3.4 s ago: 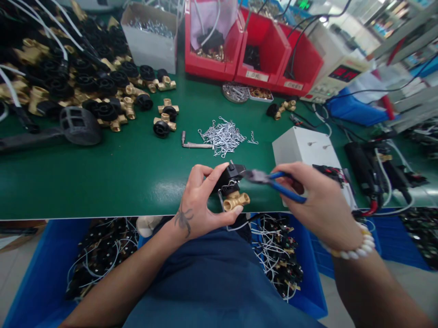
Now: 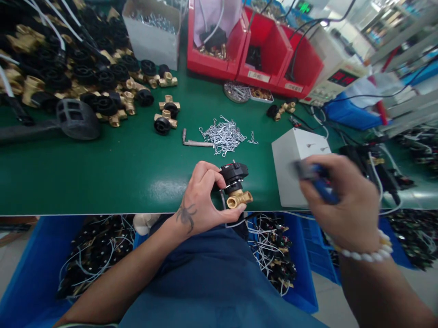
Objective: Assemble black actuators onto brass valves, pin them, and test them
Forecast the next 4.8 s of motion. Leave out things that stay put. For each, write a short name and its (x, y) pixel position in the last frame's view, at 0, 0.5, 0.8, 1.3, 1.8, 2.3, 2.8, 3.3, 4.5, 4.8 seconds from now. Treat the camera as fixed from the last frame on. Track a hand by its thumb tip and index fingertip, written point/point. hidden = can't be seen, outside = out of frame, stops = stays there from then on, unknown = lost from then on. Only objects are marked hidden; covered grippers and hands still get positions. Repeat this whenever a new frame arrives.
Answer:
black actuator with brass valve: (235, 184) (236, 183) (236, 183) (235, 183) (236, 185) (236, 183) (235, 184) (237, 183) (247, 183) (253, 184)
blue-handled pliers: (315, 177) (363, 174) (401, 170) (257, 188) (278, 181) (328, 185) (255, 187) (315, 179) hidden hidden
left hand: (237, 201)/(222, 190) (238, 202)/(224, 190) (238, 201)/(224, 190) (238, 200)/(224, 190) (239, 201)/(224, 190) (239, 201)/(223, 191) (238, 201)/(222, 191) (238, 201)/(222, 191) (261, 214)/(247, 194) (245, 190)/(247, 193)
right hand: (295, 174)/(288, 169) (303, 171)/(299, 161) (319, 167)/(319, 152) (281, 184)/(270, 180) (286, 179)/(277, 174) (294, 178)/(287, 170) (278, 188)/(265, 185) (295, 174)/(290, 168) (253, 185)/(244, 156) (260, 184)/(249, 159)

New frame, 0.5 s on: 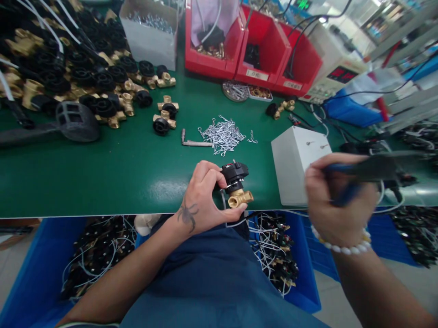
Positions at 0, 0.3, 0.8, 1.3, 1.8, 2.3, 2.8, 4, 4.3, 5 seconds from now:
black actuator with brass valve: (235, 183) (236, 183) (235, 183) (235, 185) (236, 183) (235, 183) (236, 183) (247, 183) (252, 184) (243, 176)
blue-handled pliers: (363, 173) (401, 169) (256, 187) (277, 180) (327, 184) (254, 187) (315, 178) hidden hidden hidden
left hand: (238, 202)/(223, 190) (238, 200)/(224, 190) (238, 200)/(223, 190) (239, 200)/(224, 190) (239, 201)/(222, 191) (238, 200)/(222, 191) (238, 200)/(222, 191) (261, 213)/(247, 194) (244, 189)/(246, 193) (233, 178)/(221, 146)
right hand: (302, 170)/(298, 161) (319, 166)/(318, 151) (281, 184)/(270, 180) (286, 178)/(277, 174) (294, 177)/(287, 170) (277, 187)/(264, 185) (294, 173)/(289, 167) (253, 185)/(243, 156) (260, 183)/(249, 159) (254, 180)/(246, 153)

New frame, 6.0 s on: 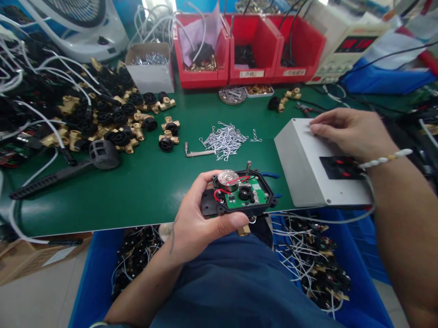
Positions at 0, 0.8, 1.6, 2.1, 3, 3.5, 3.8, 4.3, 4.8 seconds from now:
black actuator with brass valve: (240, 198) (235, 191) (237, 193) (236, 192) (232, 191) (234, 189) (229, 185) (218, 183) (218, 189)
left hand: (247, 210)/(231, 177) (214, 172)/(232, 175) (206, 170)/(227, 170) (204, 167)/(227, 169) (202, 164)/(233, 171) (204, 171)/(225, 164) (204, 170)/(221, 158) (196, 173)/(217, 161) (209, 179)/(227, 178)
right hand: (307, 129)/(307, 125) (313, 122)/(310, 124) (313, 123)/(310, 124) (315, 122)/(310, 126) (318, 116)/(314, 130) (319, 116)/(313, 129) (316, 114)/(313, 130) (314, 111)/(316, 129) (325, 106)/(316, 132)

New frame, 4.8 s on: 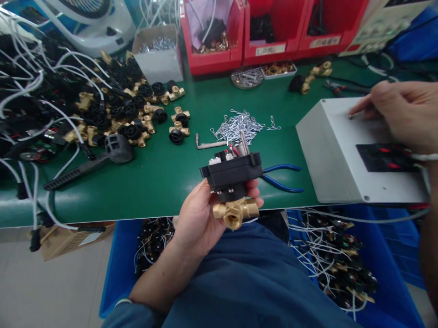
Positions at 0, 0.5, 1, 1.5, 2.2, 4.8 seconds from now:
black actuator with brass valve: (232, 184) (236, 185) (238, 181) (238, 177) (239, 176) (220, 192)
left hand: (222, 173)/(242, 173) (227, 172)/(243, 175) (216, 169)/(239, 160) (212, 167)/(241, 165) (212, 165)/(241, 165) (222, 177)/(244, 180)
right hand: (370, 80)/(352, 115) (365, 84)/(350, 114) (358, 87)/(347, 110) (348, 104)/(345, 105) (353, 104)/(348, 102) (347, 104)/(347, 106)

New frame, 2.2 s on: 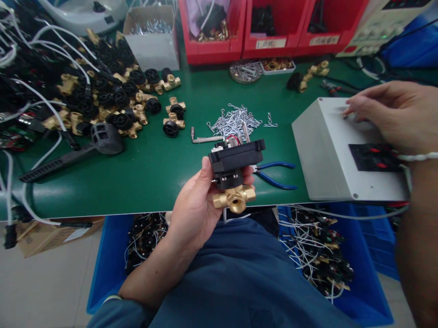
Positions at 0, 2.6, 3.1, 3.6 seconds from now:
black actuator with brass valve: (235, 170) (216, 187) (220, 178) (220, 172)
left hand: (208, 159)/(239, 159) (218, 171)/(241, 175) (208, 164)/(240, 162) (215, 157)/(213, 150)

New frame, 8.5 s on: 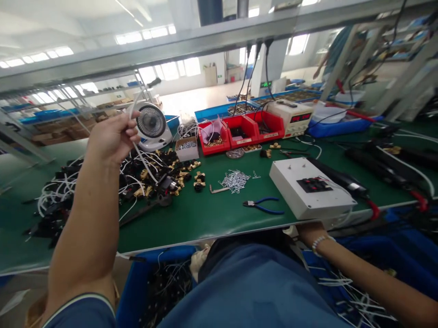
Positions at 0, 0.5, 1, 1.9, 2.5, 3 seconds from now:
black actuator with white cable: (164, 190) (198, 203) (204, 201) (204, 201) (204, 201) (210, 202)
grey test cable with black connector: hidden (339, 222) (359, 235) (325, 223) (303, 233) (303, 233)
left hand: (139, 110)/(139, 115) (223, 173)/(226, 171) (262, 231)/(264, 226) (263, 234)/(263, 235) (269, 261)/(261, 255) (206, 206)/(207, 193)
right hand: (288, 234)/(290, 227) (276, 222)/(274, 214) (290, 247)/(285, 242) (300, 232)/(283, 223) (283, 223)/(277, 218) (292, 165)/(290, 165)

